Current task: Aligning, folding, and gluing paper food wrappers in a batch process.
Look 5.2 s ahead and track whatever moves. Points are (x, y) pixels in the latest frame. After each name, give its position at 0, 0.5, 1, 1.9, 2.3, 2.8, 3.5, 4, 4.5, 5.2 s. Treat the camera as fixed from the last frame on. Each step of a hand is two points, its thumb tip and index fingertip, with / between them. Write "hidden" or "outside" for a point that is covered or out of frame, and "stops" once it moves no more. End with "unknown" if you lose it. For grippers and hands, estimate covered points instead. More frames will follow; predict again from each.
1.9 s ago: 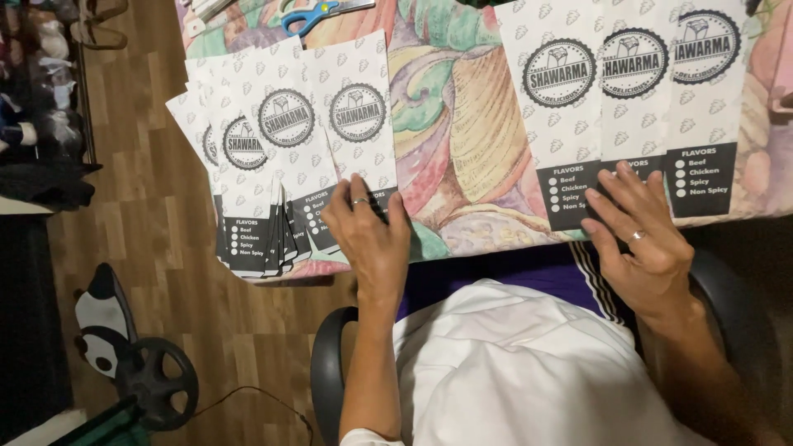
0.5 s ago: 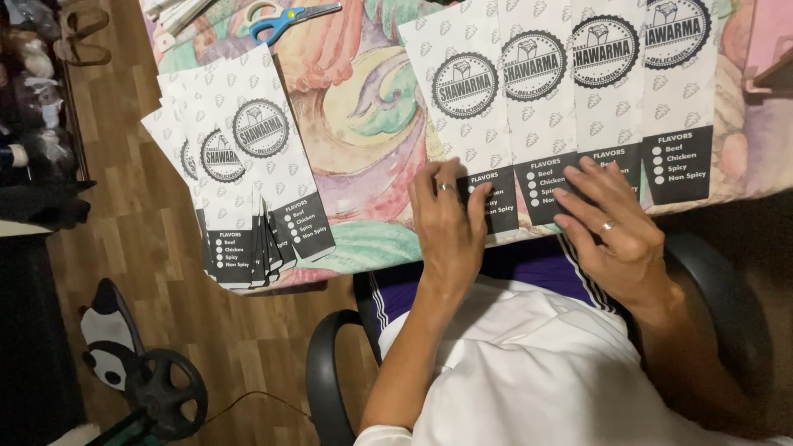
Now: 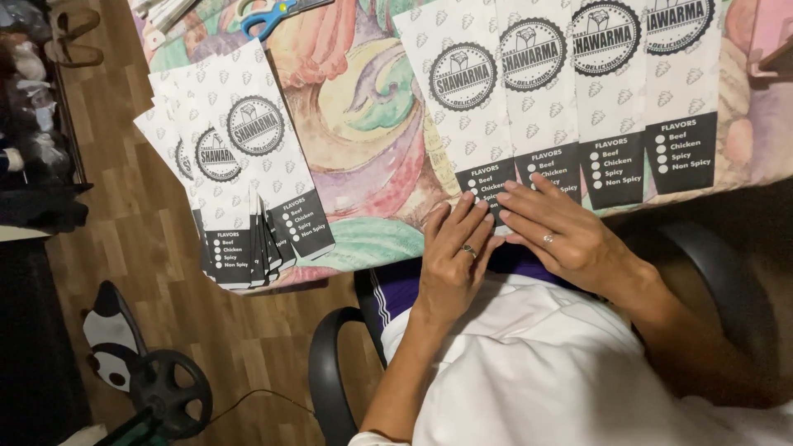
shawarma paper wrapper: (265, 147) (265, 147) (265, 147) (272, 148) (373, 125) (374, 123) (419, 121) (427, 119) (425, 120) (420, 123)
left hand: (504, 236)/(494, 218) (503, 236)/(498, 224) (498, 223)/(493, 221) (343, 216)/(308, 202) (411, 212)/(393, 194) (420, 194)/(391, 187) (456, 195)/(445, 194) (459, 206)/(450, 170) (468, 201)/(454, 165) (455, 250)/(448, 231)
right hand: (503, 230)/(497, 217) (506, 226)/(504, 220) (507, 219)/(515, 219) (518, 221)/(504, 213) (518, 224)/(505, 215) (518, 223)/(505, 214) (519, 222)/(505, 213) (525, 223)/(500, 214) (522, 224)/(499, 214) (476, 236)/(468, 224)

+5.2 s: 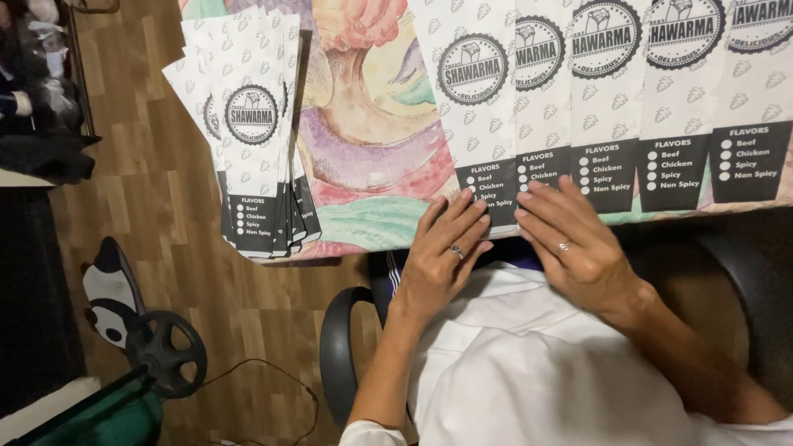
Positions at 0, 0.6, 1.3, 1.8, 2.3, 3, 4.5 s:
shawarma paper wrapper: (252, 139) (252, 139) (252, 139) (252, 139) (252, 139) (297, 124) (411, 115)
left hand: (494, 239)/(491, 219) (492, 234)/(486, 219) (488, 234)/(485, 225) (492, 225)/(480, 217) (346, 214)/(330, 192) (314, 203)/(302, 188) (436, 243)/(430, 229)
right hand: (519, 227)/(514, 214) (515, 233)/(517, 205) (493, 231)/(494, 223) (494, 219)/(501, 219) (507, 220)/(496, 218) (503, 222)/(497, 220) (436, 241)/(436, 230)

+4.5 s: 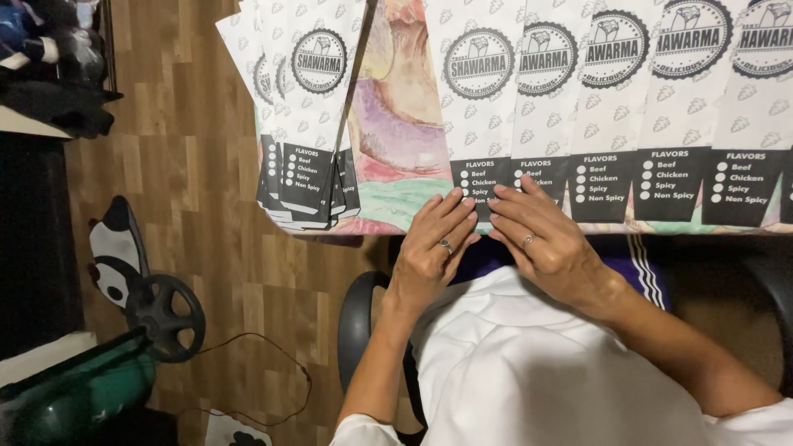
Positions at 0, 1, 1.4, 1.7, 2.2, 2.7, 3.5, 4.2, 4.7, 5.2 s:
shawarma paper wrapper: (316, 90) (316, 90) (316, 90) (313, 92) (323, 100) (416, 105) (411, 107) (414, 106) stops
left hand: (483, 231)/(481, 216) (476, 216)/(474, 211) (441, 210)/(457, 200) (329, 174)/(304, 157) (340, 169)/(331, 160) (442, 194)/(438, 164) (429, 235)/(422, 218) (418, 218)/(418, 213) (399, 212)/(413, 205) (343, 173)/(275, 150)
right hand: (487, 229)/(489, 218) (491, 218)/(495, 218) (493, 216)/(493, 215) (493, 219)/(492, 217) (492, 220)/(492, 218) (494, 221)/(489, 214) (435, 228)/(435, 220) (434, 219)/(440, 220) stops

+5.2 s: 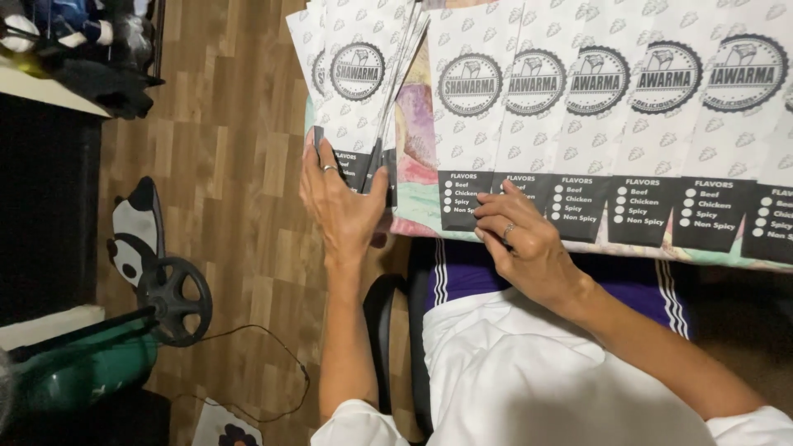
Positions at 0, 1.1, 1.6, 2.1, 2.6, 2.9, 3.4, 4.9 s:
shawarma paper wrapper: (353, 99) (366, 101) (392, 115) (405, 107) stops
left hand: (385, 170)/(324, 142) (378, 157)/(373, 163) (416, 193)/(427, 155) (399, 189)/(401, 176) (376, 183)/(372, 175) (383, 172)/(376, 170) (323, 165)/(319, 166) (413, 221)/(410, 207)
right hand: (473, 227)/(478, 228) (473, 227)/(476, 227) (476, 226)/(467, 220) (477, 227)/(466, 220) (420, 225)/(413, 207) (414, 226)/(410, 206) (414, 228)/(411, 208) (414, 224)/(418, 215)

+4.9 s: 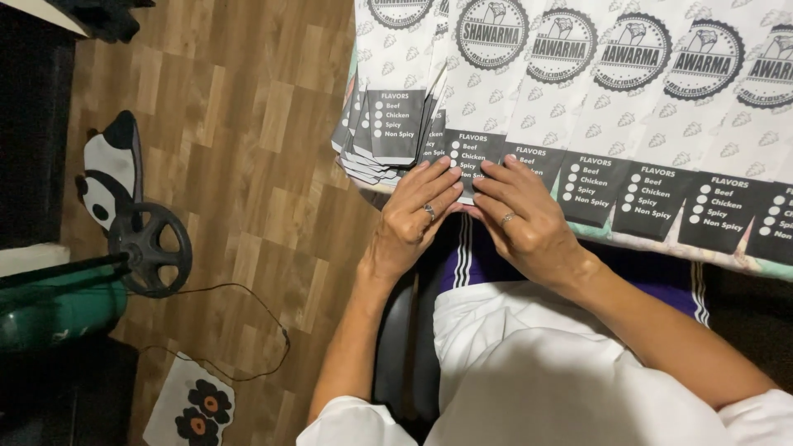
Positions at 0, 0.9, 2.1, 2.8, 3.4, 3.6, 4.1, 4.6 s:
shawarma paper wrapper: (483, 72) (486, 75) (545, 60) stops
left hand: (465, 203)/(466, 186) (460, 191)/(458, 189) (515, 187)/(555, 185) outside outside outside outside outside
right hand: (468, 205)/(474, 197) (474, 194)/(483, 196) outside outside outside outside outside outside

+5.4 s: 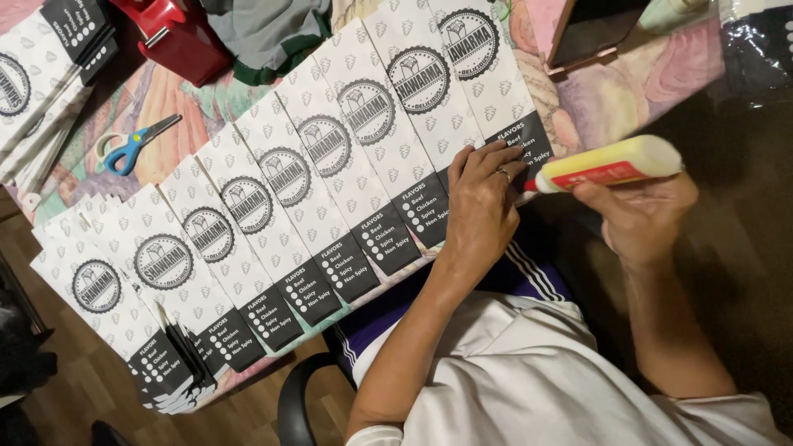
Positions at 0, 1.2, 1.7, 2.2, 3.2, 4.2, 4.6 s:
glue bottle with red nozzle: (606, 166) (537, 200) (587, 184) (572, 184) (457, 238) (479, 230) (480, 226)
left hand: (502, 193)/(524, 163) (494, 224)/(480, 193) (487, 207)/(478, 195) (456, 221)/(477, 192) (444, 250)/(429, 223) (415, 246)/(426, 222) (414, 258)/(428, 245)
right hand: (578, 180)/(601, 171) (511, 219)/(523, 192) (564, 201)/(583, 194) (549, 197)/(567, 184) (449, 254)/(456, 239) (470, 239)/(485, 215) (470, 236)/(479, 213)

